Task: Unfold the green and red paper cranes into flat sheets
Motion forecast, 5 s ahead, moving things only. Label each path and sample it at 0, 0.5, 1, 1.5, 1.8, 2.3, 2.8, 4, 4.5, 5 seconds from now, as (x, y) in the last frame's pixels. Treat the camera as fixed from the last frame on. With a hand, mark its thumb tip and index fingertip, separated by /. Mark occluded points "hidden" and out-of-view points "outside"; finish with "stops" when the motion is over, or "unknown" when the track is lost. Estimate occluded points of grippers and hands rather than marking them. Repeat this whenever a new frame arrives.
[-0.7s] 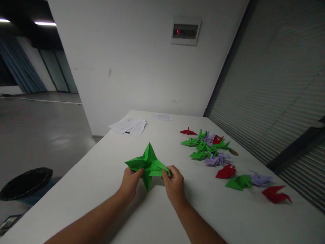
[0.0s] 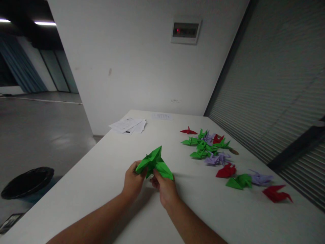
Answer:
green origami paper: (153, 163) (147, 165) (155, 164) (160, 170) (162, 172) (157, 183) (157, 188) (157, 183) (160, 185) (160, 176)
left hand: (148, 167)/(147, 165) (145, 163)/(142, 162) (149, 171)/(149, 168) (153, 180)/(153, 180) (151, 180)/(154, 180) (151, 177)/(155, 171) (154, 178)/(153, 174) (146, 182)/(153, 180) (153, 180)/(154, 188) (154, 183)/(150, 192)
right hand: (153, 168)/(155, 171) (150, 173)/(150, 180) (158, 167)/(161, 167) (158, 172)/(161, 169) (165, 167)/(165, 168) (162, 175)/(158, 174) (160, 180)/(152, 177) (169, 177)/(166, 176) (170, 177)/(166, 174) (171, 170)/(167, 171)

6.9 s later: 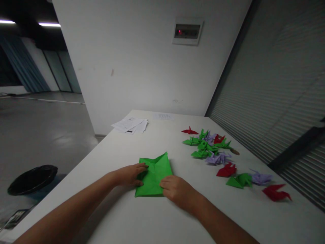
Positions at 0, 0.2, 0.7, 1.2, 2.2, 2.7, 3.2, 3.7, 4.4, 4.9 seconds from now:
green origami paper: (155, 176) (155, 175) (148, 171) (141, 160) (120, 145) stops
green paper crane: (223, 145) (223, 145) (223, 145) (223, 145) (223, 145) (224, 142) (217, 137) (172, 174) (165, 174) (163, 174)
left hand: (142, 185)/(149, 171) (147, 183)/(150, 170) (141, 188)/(144, 164) (130, 177)/(132, 155) (119, 157)/(119, 151) (120, 158)/(121, 156) (137, 157)/(139, 155) (169, 171)/(169, 167) (164, 168)/(162, 171) (162, 167)/(160, 172)
right hand: (164, 192)/(165, 198) (162, 192)/(161, 193) (153, 187)/(154, 166) (160, 177)/(161, 161) unknown

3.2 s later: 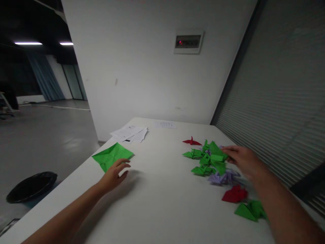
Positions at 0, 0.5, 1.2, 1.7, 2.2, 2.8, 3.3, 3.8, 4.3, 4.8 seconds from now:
green paper crane: (217, 154) (159, 201) (153, 198) (152, 197) (158, 196) (157, 196) (159, 196) (156, 196) (159, 197) (156, 193)
left hand: (128, 172)/(131, 169) (158, 194)/(161, 188) (155, 189)/(153, 192) (154, 186)/(151, 193) (157, 202)/(158, 197) (155, 204)/(149, 199) (157, 202)/(151, 205) (158, 199)/(152, 210) (156, 202)/(152, 210) (158, 200)/(153, 209)
right hand: (223, 150)/(221, 151) (162, 184)/(164, 183) (158, 198)/(166, 176) (148, 200)/(153, 198) (161, 192)/(164, 196) (160, 193)/(160, 190) (161, 193)/(161, 199) (163, 196)/(160, 199) (160, 189)/(162, 193) (163, 196)/(160, 200)

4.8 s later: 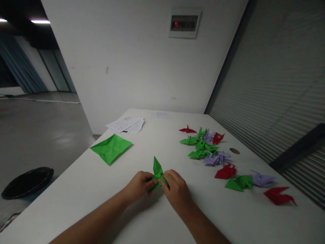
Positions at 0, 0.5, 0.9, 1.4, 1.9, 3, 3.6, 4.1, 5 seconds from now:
green paper crane: (158, 176) (154, 176) (157, 178) (159, 170) (156, 172) (160, 173) (164, 172) (163, 173) (156, 168)
left hand: (160, 181)/(155, 189) (157, 175)/(155, 182) (157, 176)/(158, 180) (151, 172)/(154, 168) (151, 169)/(152, 168) (152, 184)/(158, 184) (151, 186)/(159, 183) (158, 181)/(156, 178) (150, 167)/(151, 165)
right hand: (164, 178)/(161, 181) (160, 182)/(153, 182) (166, 179)/(161, 173) (168, 177)/(161, 178) (168, 181)/(160, 180) (166, 176)/(168, 165) (168, 172)/(169, 168) (167, 172)/(168, 168) (162, 176)/(167, 179)

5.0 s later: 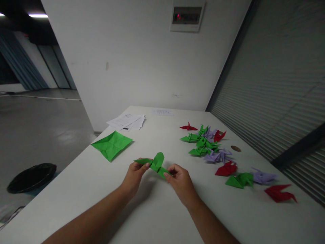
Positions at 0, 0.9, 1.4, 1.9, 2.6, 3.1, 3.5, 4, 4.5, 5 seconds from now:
green paper crane: (157, 165) (156, 170) (155, 171) (154, 172) (157, 181) (156, 177) (156, 183) (155, 182) (156, 182) (160, 179)
left hand: (150, 163)/(152, 161) (148, 161)/(153, 163) (153, 165)/(153, 168) (155, 168)/(155, 173) (158, 171)/(156, 178) (161, 174)/(161, 181) (158, 171)/(156, 181) (157, 170)/(153, 180) (157, 169)/(155, 178) (154, 176)/(158, 176)
right hand: (162, 172)/(167, 175) (167, 172)/(165, 177) (163, 175)/(161, 171) (163, 176)/(160, 170) (160, 179)/(161, 183) (162, 179)/(162, 184) (160, 184)/(159, 184) (162, 184)/(159, 182) (165, 181)/(161, 183) (165, 176)/(164, 181)

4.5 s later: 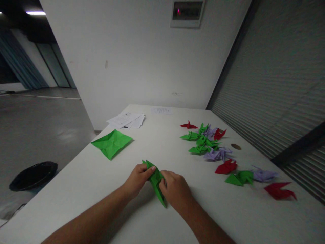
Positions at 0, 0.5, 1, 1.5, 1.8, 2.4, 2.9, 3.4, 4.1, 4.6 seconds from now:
green paper crane: (156, 180) (160, 176) (160, 175) (160, 172) (160, 172) (156, 171) (156, 173) (157, 179) (161, 171) (160, 175)
left hand: (156, 167)/(155, 175) (153, 174)/(158, 174) (155, 183)/(155, 178) (152, 174)/(157, 168) (153, 172)/(155, 173) (153, 168)/(153, 168) (157, 177)/(156, 169) (159, 180)/(156, 176) (155, 175)/(154, 169) (155, 178)/(162, 175)
right hand: (164, 178)/(161, 181) (164, 173)/(164, 179) (163, 174)/(163, 178) (161, 173)/(163, 177) (159, 173)/(162, 177) (164, 170)/(166, 174) (164, 170)/(160, 166) (162, 180)/(157, 177) (164, 169)/(165, 172) (164, 170)/(169, 167)

